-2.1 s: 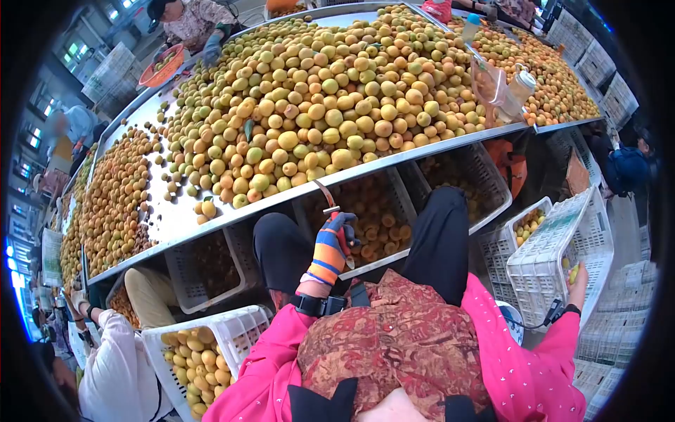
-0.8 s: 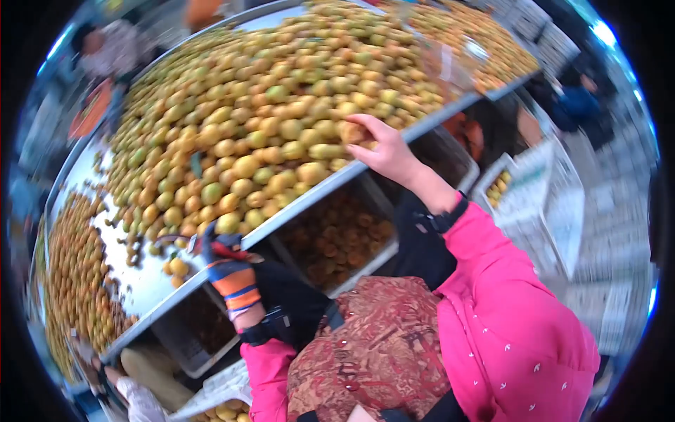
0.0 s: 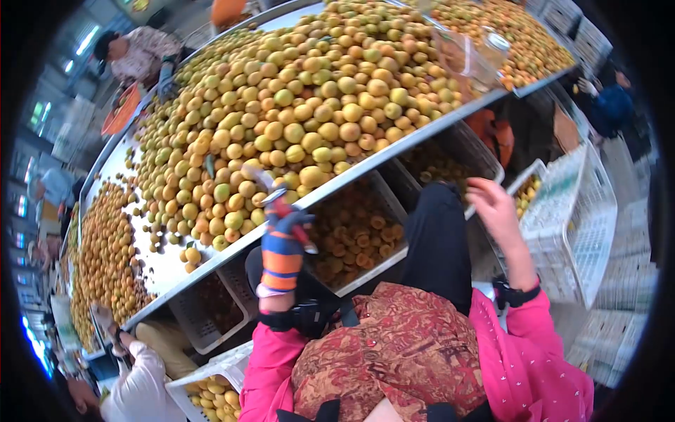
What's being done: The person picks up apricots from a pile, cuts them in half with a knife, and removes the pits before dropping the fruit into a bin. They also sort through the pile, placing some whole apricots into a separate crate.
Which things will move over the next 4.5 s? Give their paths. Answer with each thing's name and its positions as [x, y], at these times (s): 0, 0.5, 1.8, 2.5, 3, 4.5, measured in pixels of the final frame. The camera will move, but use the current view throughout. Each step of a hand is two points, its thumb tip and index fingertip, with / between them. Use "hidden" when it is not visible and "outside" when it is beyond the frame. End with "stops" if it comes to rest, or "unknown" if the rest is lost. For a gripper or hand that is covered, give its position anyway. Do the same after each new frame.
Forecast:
red-handled curved knife: [277, 196] [351, 96] [311, 122] [309, 129] [312, 122] [246, 120]
left hand: [298, 216]/[294, 195] [286, 141]/[267, 123] [274, 121]/[272, 110] [283, 134]/[264, 112] [249, 121]/[256, 111] [279, 139]/[260, 123]
right hand: [472, 205]/[473, 188] [342, 97]/[335, 102] [307, 127]/[317, 126] [305, 135]/[316, 133] [305, 129]/[314, 134] [277, 117]/[268, 126]

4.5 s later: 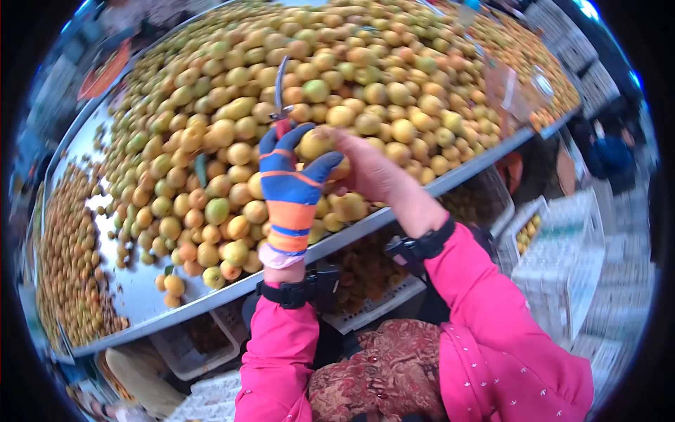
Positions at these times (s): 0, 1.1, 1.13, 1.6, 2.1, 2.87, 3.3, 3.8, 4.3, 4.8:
red-handled curved knife: [282, 118] [305, 130] [309, 131] [385, 138] [421, 107] [384, 128] [381, 128] [373, 151] [359, 156] [356, 152]
blemished yellow-green apricot: [316, 146] [503, 339] [503, 339] hidden hidden hidden hidden hidden hidden hidden
yellow apricot: [333, 140] [333, 140] [333, 140] [333, 140] [330, 135] [362, 135] [332, 138] [313, 136] [313, 139] [332, 131]
left hand: [330, 158]/[304, 127] [302, 136]/[308, 127] [309, 138]/[315, 129] [377, 167]/[391, 162] [343, 138]/[331, 126] [363, 143]/[354, 117] [348, 147]/[324, 116] [331, 150]/[307, 113] [323, 151]/[305, 118] [322, 136]/[337, 117]
right hand: [337, 125]/[311, 133] [512, 328]/[521, 322] [518, 318]/[525, 318] [410, 170]/[396, 157] [423, 107]/[400, 112] [372, 147]/[366, 129] [382, 141]/[370, 137] [373, 160]/[381, 157] [358, 167]/[365, 164] [354, 163]/[353, 157]

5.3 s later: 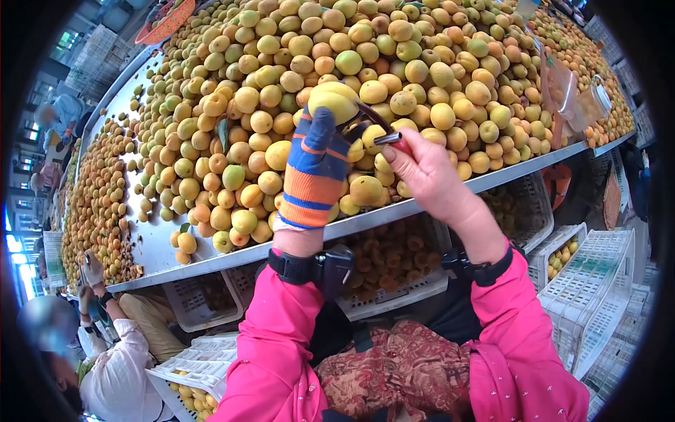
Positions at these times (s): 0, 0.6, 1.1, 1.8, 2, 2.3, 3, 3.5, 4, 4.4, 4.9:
red-handled curved knife: [388, 138] [382, 140] [386, 142] [418, 108] [396, 121] [402, 123] [371, 110] [408, 110] [477, 90] [503, 103] [473, 93]
yellow apricot: [333, 103] [353, 115] [367, 121] [392, 125] [381, 130] [383, 135] [352, 139] [336, 142] [384, 149] [416, 164] [414, 178]
left hand: [317, 111]/[340, 89] [346, 117]/[354, 103] [345, 116]/[377, 115] [380, 122]/[383, 104] [361, 116]/[364, 114] [369, 118]/[370, 132] [419, 163]/[409, 158] [294, 122]/[341, 122] [366, 119]/[394, 129] [396, 126]/[409, 135] [411, 162]/[416, 151]
right hand: [385, 154]/[389, 153] [380, 157]/[385, 156] [380, 161]/[389, 155] [401, 120]/[404, 118] [374, 138]/[387, 124] [390, 124]/[376, 130] [393, 119]/[372, 148] [404, 117]/[394, 131] [467, 82]/[450, 104] [497, 85]/[477, 108] [469, 81]/[455, 110]

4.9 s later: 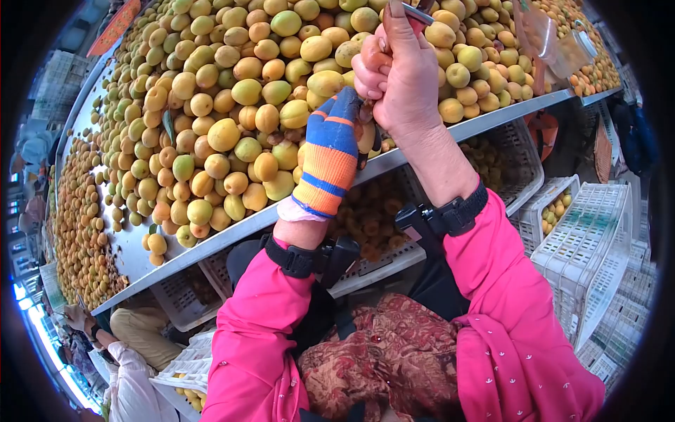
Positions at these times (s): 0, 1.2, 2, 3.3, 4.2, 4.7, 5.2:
red-handled curved knife: [416, 17] [469, 29] [457, 27] [331, 50] [347, 41] [307, 95] [378, 26]
yellow apricot: [365, 134] [346, 111] [361, 119] [315, 82] [282, 102] [285, 103] [246, 111]
left hand: [360, 116]/[365, 103] [300, 73]/[354, 86] [347, 87]/[357, 95] [286, 77]/[305, 57] [251, 86]/[276, 68] [321, 101]/[303, 79] [222, 98]/[252, 82]
right hand: [408, 3]/[396, 40] [459, 9]/[428, 45] [449, 1]/[423, 44] [298, 71]/[323, 63] [324, 69]/[323, 83] [304, 108]/[299, 86] [355, 45]/[356, 50]

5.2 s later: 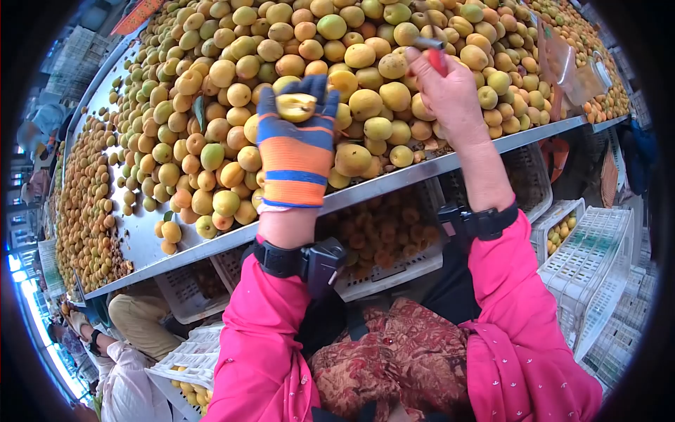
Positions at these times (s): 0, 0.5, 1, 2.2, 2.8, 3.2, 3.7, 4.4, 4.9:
red-handled curved knife: [430, 45] [341, 74] [339, 73] [524, 299] [471, 70] [413, 68] [374, 120] [366, 123] [355, 125]
yellow apricot: [295, 107] [278, 112] [298, 106] [420, 327] hidden hidden hidden hidden hidden
large yellow apricot: [352, 159] [352, 159] [352, 159] [352, 159] [352, 160] [332, 99] [302, 104] [302, 106] [319, 102]
left hand: [270, 89]/[301, 79] [249, 102]/[276, 87] [292, 99]/[301, 90] [300, 316]/[321, 309] [343, 183]/[331, 152] [348, 119]/[325, 71] [328, 118]/[307, 77] [319, 117]/[303, 86] [301, 106]/[331, 91]
right hand: [408, 60]/[406, 64] [350, 80]/[350, 64] [324, 83]/[314, 88] [510, 318]/[495, 285] [469, 85]/[455, 104] [424, 75]/[407, 95] [372, 132]/[389, 137] [357, 136]/[374, 138] [341, 137]/[351, 144]

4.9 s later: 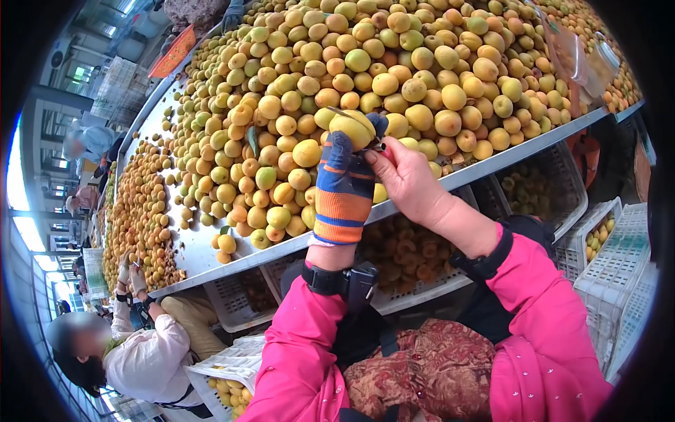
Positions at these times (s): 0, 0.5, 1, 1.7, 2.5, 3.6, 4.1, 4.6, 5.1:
red-handled curved knife: [380, 146] [387, 148] [405, 123] [393, 152] [384, 150] [423, 127] [398, 124] [405, 120] [394, 122]
large yellow apricot: [351, 129] [352, 121] [326, 116] [325, 148] [340, 129] [353, 121] [385, 137] stops
left hand: [333, 133]/[357, 119] [336, 126]/[351, 113] [321, 129]/[320, 113] [277, 126]/[319, 122] [330, 126]/[351, 109] [334, 121]/[356, 107] [367, 128]/[373, 117] [384, 116]/[383, 123] [373, 116]/[380, 126]
right hand: [369, 156]/[379, 162] [382, 162]/[392, 162] [388, 147]/[395, 136] [389, 161]/[401, 166] [375, 161]/[384, 167] [405, 139]/[402, 147] [383, 141]/[400, 133] [406, 116]/[393, 146] [395, 120]/[395, 136]

